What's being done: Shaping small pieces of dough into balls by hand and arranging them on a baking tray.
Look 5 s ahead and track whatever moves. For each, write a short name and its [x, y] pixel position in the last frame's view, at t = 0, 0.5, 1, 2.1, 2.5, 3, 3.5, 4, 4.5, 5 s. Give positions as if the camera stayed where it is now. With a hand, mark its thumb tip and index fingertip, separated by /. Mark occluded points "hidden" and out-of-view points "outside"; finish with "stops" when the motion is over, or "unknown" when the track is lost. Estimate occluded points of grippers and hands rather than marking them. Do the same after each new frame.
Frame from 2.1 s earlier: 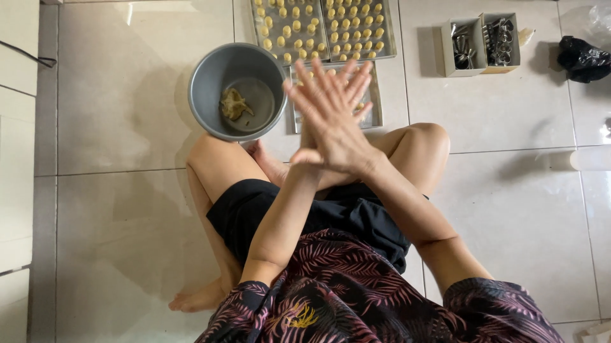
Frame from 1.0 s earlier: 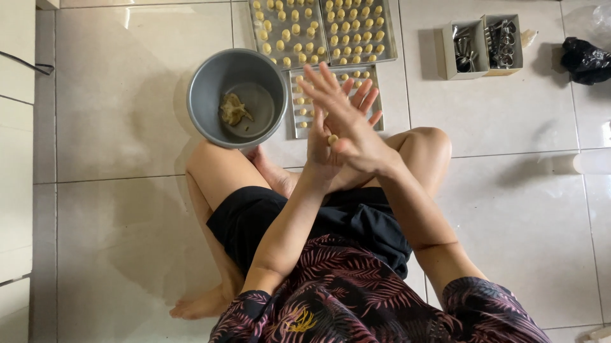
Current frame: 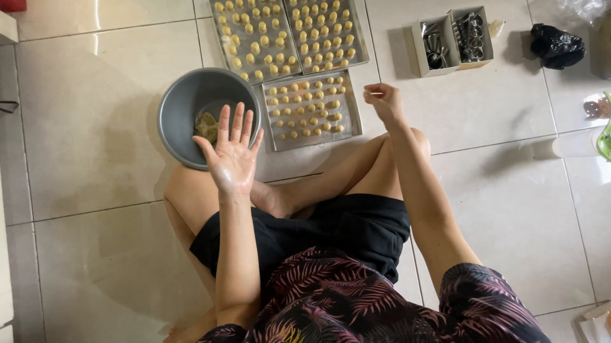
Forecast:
small yellow dough ball: [337, 113] [345, 101] stops
small yellow dough piece: hidden hidden hidden hidden hidden [227, 140] [248, 140] [276, 140] [313, 169] [314, 196]
large lump of yellow dough: [206, 125] [206, 125] [206, 125] [211, 115] [210, 118] [207, 122] [209, 118] [221, 118] [181, 167] [181, 167]
left hand: [191, 137]/[226, 106] [178, 142]/[209, 113] [189, 135]/[194, 125] [210, 124]/[213, 124] [207, 127]/[209, 121] [203, 123]/[204, 115] [206, 118]/[200, 110] [220, 124]/[216, 111] [275, 159]/[275, 135] [309, 203]/[308, 189]
right hand: [365, 96]/[367, 87] [344, 101]/[344, 98] [376, 107]/[381, 94] [225, 121]/[222, 121] [228, 125]/[226, 125] [227, 136]/[228, 135] [228, 137]/[227, 137] [283, 138]/[279, 129] [313, 173]/[324, 148] [311, 202]/[315, 191]

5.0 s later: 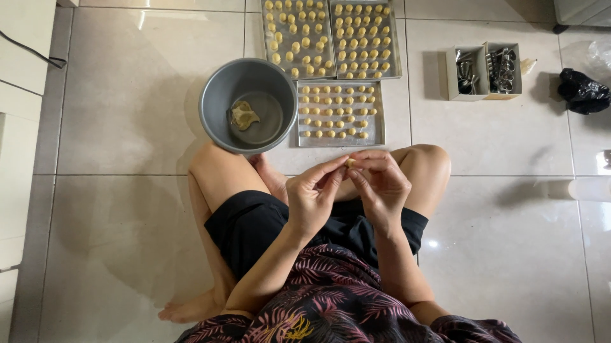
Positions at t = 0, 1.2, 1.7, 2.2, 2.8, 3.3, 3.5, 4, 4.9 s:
small yellow dough piece: [350, 163] [346, 170] [355, 178] [359, 189] [352, 186] [368, 182] [348, 182] [344, 177] [347, 176]
left hand: [345, 168]/[348, 154] [341, 175]/[335, 169] [352, 186]/[350, 168] [355, 196]/[353, 186] [350, 190]/[343, 186] [346, 185]/[344, 173] [350, 187]/[347, 170] [342, 177]/[345, 171] [347, 180]/[347, 168]
right hand: [345, 169]/[351, 159] [337, 186]/[353, 152] [353, 178]/[359, 160] [357, 194]/[365, 190] [361, 190]/[357, 180] [362, 187]/[381, 167] [344, 188]/[353, 178] [332, 192]/[345, 164] [350, 175]/[352, 175]

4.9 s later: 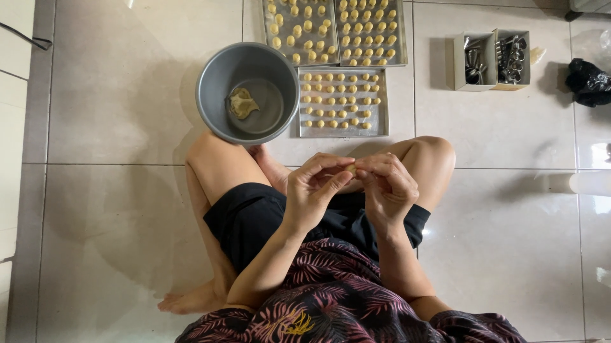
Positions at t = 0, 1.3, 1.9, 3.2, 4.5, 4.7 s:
small yellow dough piece: [351, 169] [347, 163] [350, 162] [347, 160] [341, 157] [339, 158]
left hand: [351, 173]/[351, 160] [350, 167]/[350, 146] [350, 165]/[353, 154] [350, 165]/[350, 150] [343, 157]/[346, 150] [350, 162]/[346, 150]
right hand: [355, 169]/[356, 168] [350, 165]/[353, 164] [355, 166]/[354, 159] [348, 164]/[351, 162] [343, 165]/[344, 154] [344, 163]/[345, 159]

